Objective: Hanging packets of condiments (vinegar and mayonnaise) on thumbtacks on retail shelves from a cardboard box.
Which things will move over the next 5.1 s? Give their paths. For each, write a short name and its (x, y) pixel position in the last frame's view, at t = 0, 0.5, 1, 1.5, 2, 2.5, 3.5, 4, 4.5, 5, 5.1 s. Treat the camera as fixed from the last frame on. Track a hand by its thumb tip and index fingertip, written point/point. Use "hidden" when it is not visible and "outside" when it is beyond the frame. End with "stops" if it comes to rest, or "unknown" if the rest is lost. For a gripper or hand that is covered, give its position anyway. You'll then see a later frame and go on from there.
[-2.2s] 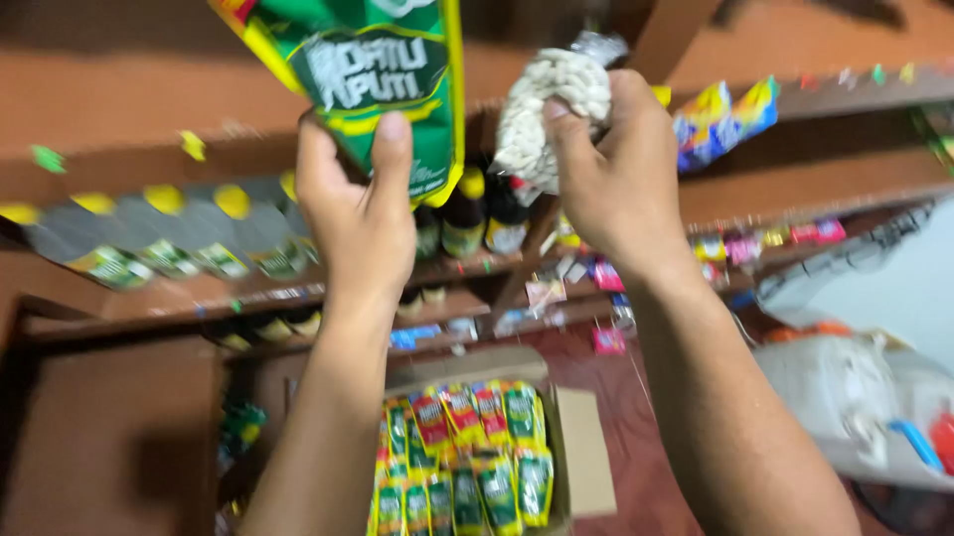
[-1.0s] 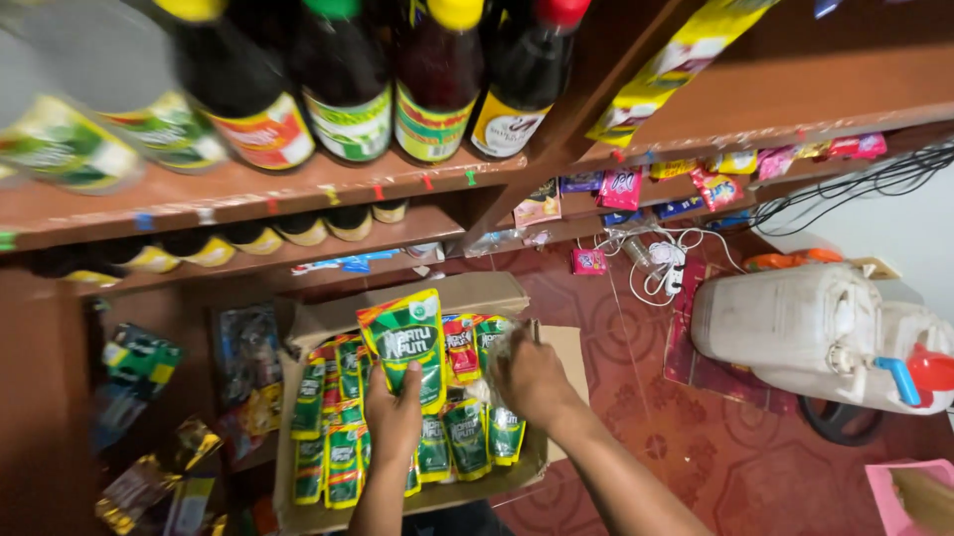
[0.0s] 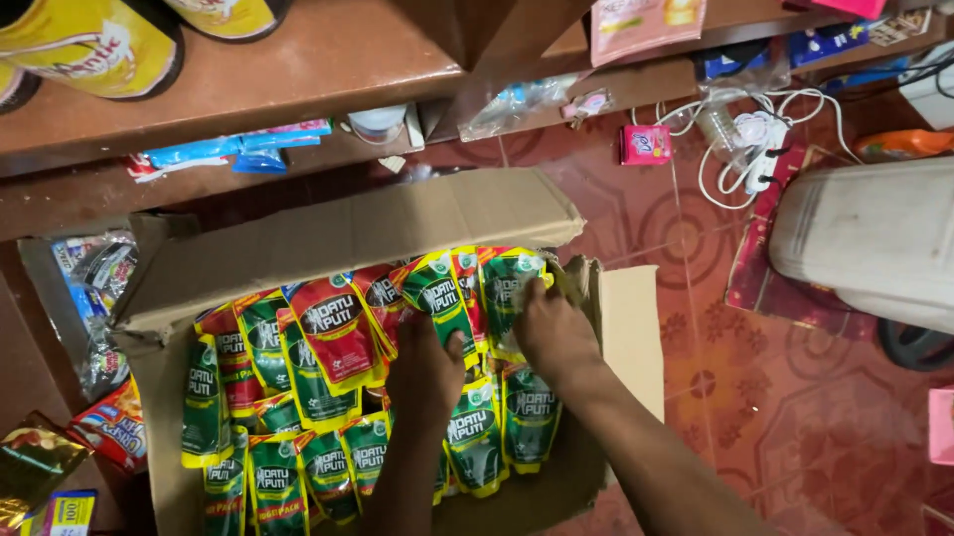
green Datu Puti vinegar pouch: (441, 301) (432, 295) (430, 296) (429, 269) (438, 278) stops
small clear bag of white pieces: (522, 283) (489, 272) (497, 289) (490, 292) (485, 286) (479, 280) (508, 279) stops
left hand: (458, 334)/(425, 322) (449, 346)/(416, 321) (443, 336)/(419, 313) (475, 289)/(477, 287) (470, 279)/(473, 279) (463, 276)/(462, 270) (443, 335)/(411, 303) (267, 496)/(203, 444) unknown
right hand: (526, 313)/(538, 292) (482, 297)/(495, 264) (523, 293)/(507, 277) (509, 307)/(497, 289) (505, 300)/(508, 288) (507, 278)/(507, 274) (501, 312)/(503, 287) (446, 392)/(453, 350) unknown

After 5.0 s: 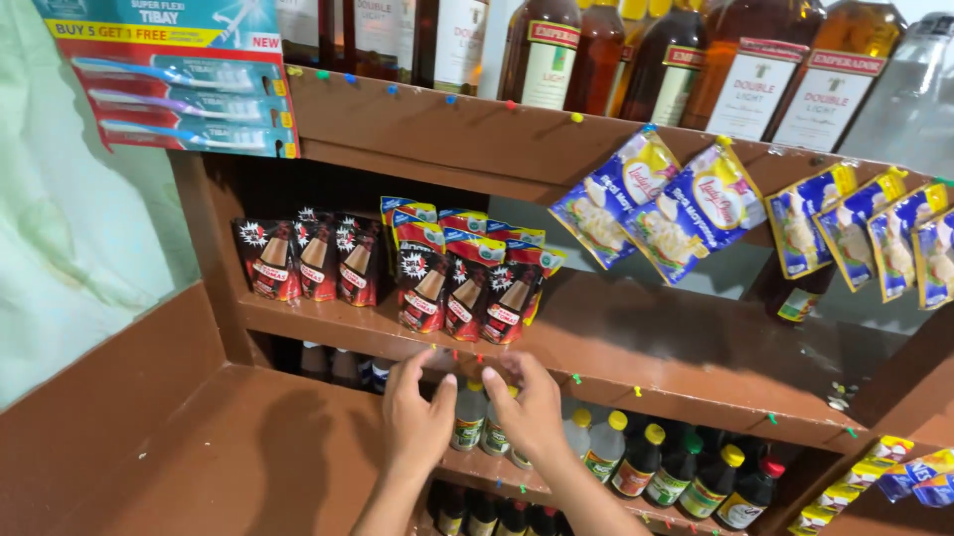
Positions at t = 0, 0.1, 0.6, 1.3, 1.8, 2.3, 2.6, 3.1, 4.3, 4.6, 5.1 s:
black Mang Tomas sauce pouch: (423, 292) (423, 292) (423, 299) (425, 295) (445, 315) (530, 421) (540, 524) outside outside outside outside
black Mang Tomas sauce pouch: (510, 302) (510, 302) (510, 302) (514, 294) (515, 310) (590, 447) outside outside outside outside outside
left hand: (449, 378)/(428, 350) (440, 362)/(420, 336) (443, 331)/(393, 299) (443, 318)/(420, 310) (459, 348)/(429, 322) (531, 458)/(498, 416) outside/(512, 521) outside outside outside outside
right hand: (488, 373)/(502, 358) (481, 358)/(496, 347) (473, 345)/(491, 343) (482, 324)/(488, 325) (522, 335)/(523, 333) (593, 473)/(593, 469) outside outside outside outside outside

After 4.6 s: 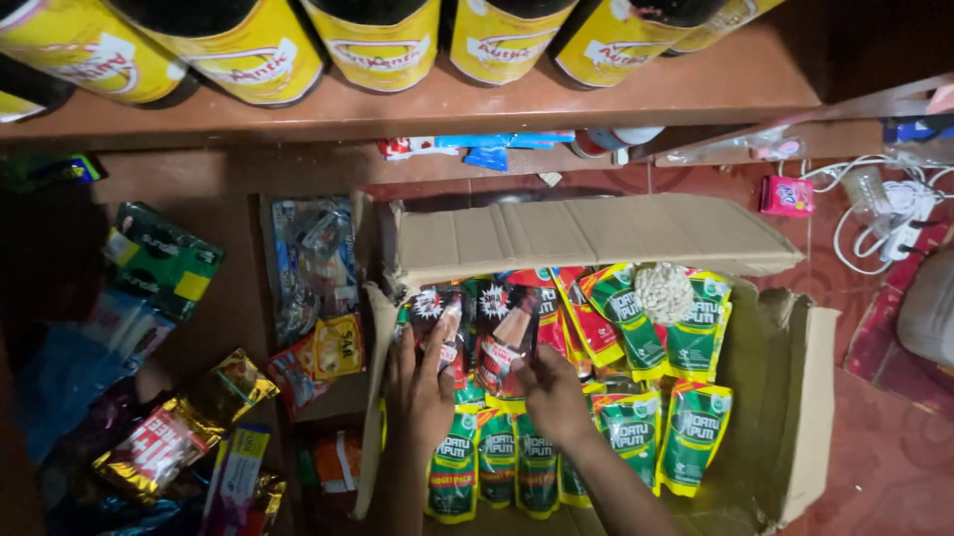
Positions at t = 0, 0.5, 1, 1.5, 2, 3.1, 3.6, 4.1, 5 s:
black Mang Tomas sauce pouch: (438, 328) (439, 310) (435, 313) (419, 369) stops
black Mang Tomas sauce pouch: (505, 337) (493, 315) (489, 310) (476, 357) stops
left hand: (449, 374)/(439, 325) (457, 346)/(435, 303) (467, 375)/(457, 333) (452, 381)/(432, 327) unknown
right hand: (515, 365)/(517, 366) (498, 341)/(515, 341) (485, 367)/(480, 333) (514, 356)/(512, 330) outside unknown

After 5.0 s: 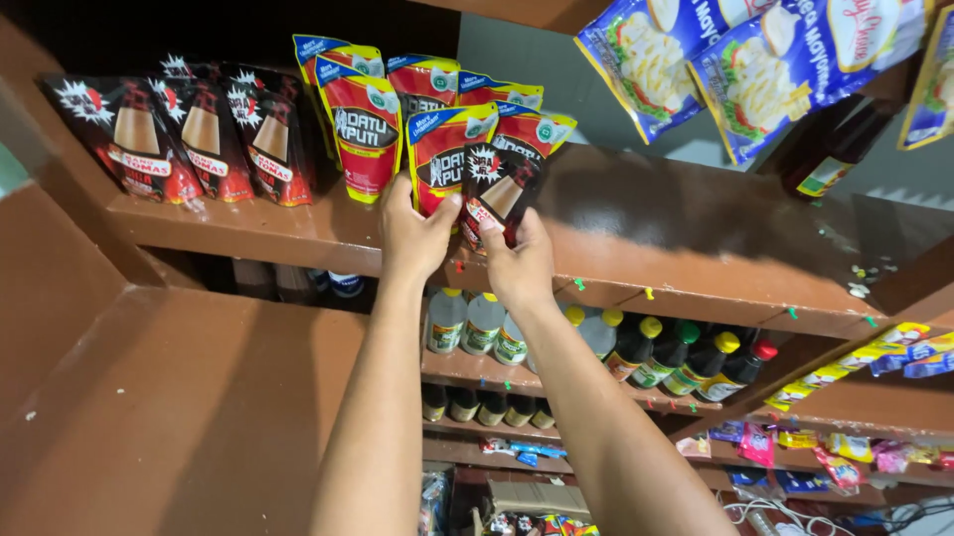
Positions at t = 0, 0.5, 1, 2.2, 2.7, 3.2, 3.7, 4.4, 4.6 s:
black Mang Tomas sauce pouch: (498, 198) (537, 233) (570, 316) (544, 515) outside outside outside outside outside
red Datu Puti pouch: (446, 158) (444, 234) (445, 274) (467, 515) outside outside outside outside outside
left hand: (455, 196)/(432, 179) (448, 264)/(421, 228) (451, 291)/(421, 255) (464, 529)/(458, 510) outside outside outside outside/(471, 533) outside/(472, 533)
right hand: (483, 219)/(490, 205) (519, 252)/(524, 222) (551, 330)/(555, 297) (537, 532)/(540, 515) outside outside outside outside outside

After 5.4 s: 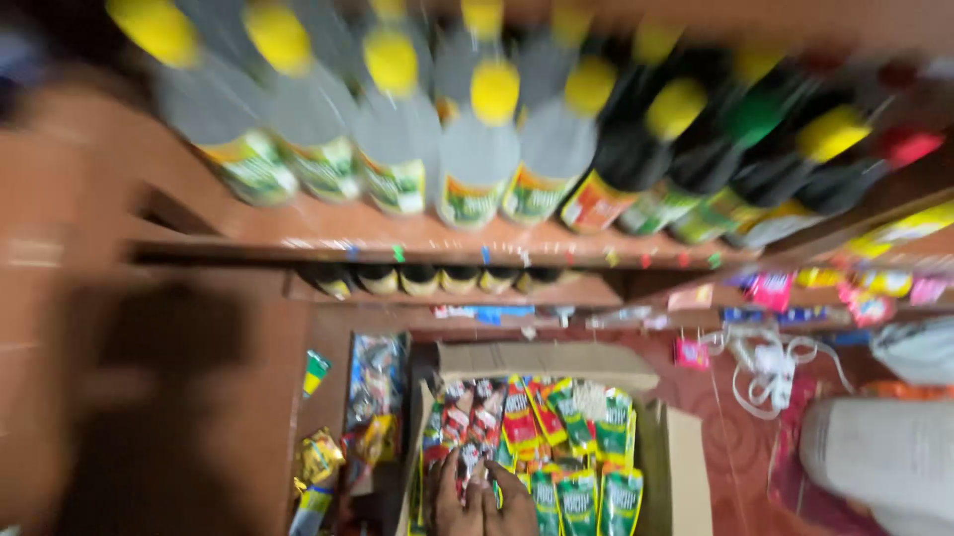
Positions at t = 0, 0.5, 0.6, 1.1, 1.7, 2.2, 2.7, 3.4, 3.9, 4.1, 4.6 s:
left hand: (476, 479)/(454, 449) (431, 491)/(393, 464) (420, 500)/(372, 459) unknown
right hand: (487, 485)/(488, 461) (465, 459)/(470, 423) (459, 464)/(468, 411) (360, 518)/(426, 242) outside outside outside outside (622, 330)/(636, 252) (667, 407)/(677, 336) (615, 408)/(616, 379)

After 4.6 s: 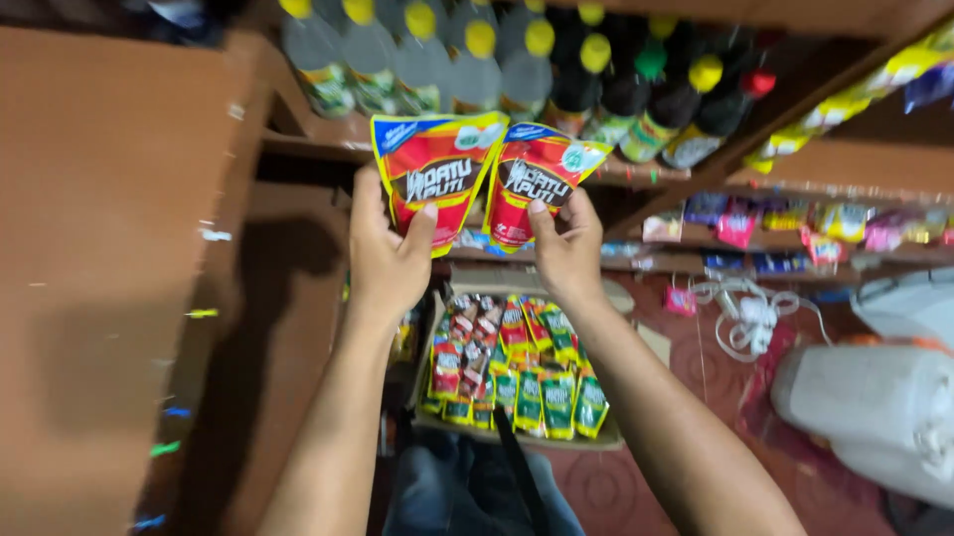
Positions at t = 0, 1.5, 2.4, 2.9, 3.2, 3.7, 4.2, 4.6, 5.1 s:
red Datu Puti pouch: (435, 179) (476, 371) (474, 367) (479, 379) (479, 379) hidden hidden hidden hidden
red Datu Puti pouch: (537, 183) (510, 384) (504, 377) (510, 376) (510, 376) hidden hidden hidden hidden
left hand: (432, 205)/(409, 163) (471, 387)/(458, 368) (477, 389)/(482, 364) (483, 371)/(469, 359) (478, 359)/(465, 345) (452, 312)/(430, 291) (339, 184)/(303, 129) outside outside
right hand: (533, 201)/(537, 183) (510, 390)/(509, 388) (489, 389)/(492, 372) (507, 378)/(513, 370) (505, 350)/(510, 339) (486, 299)/(487, 277) (416, 170)/(418, 121) outside outside

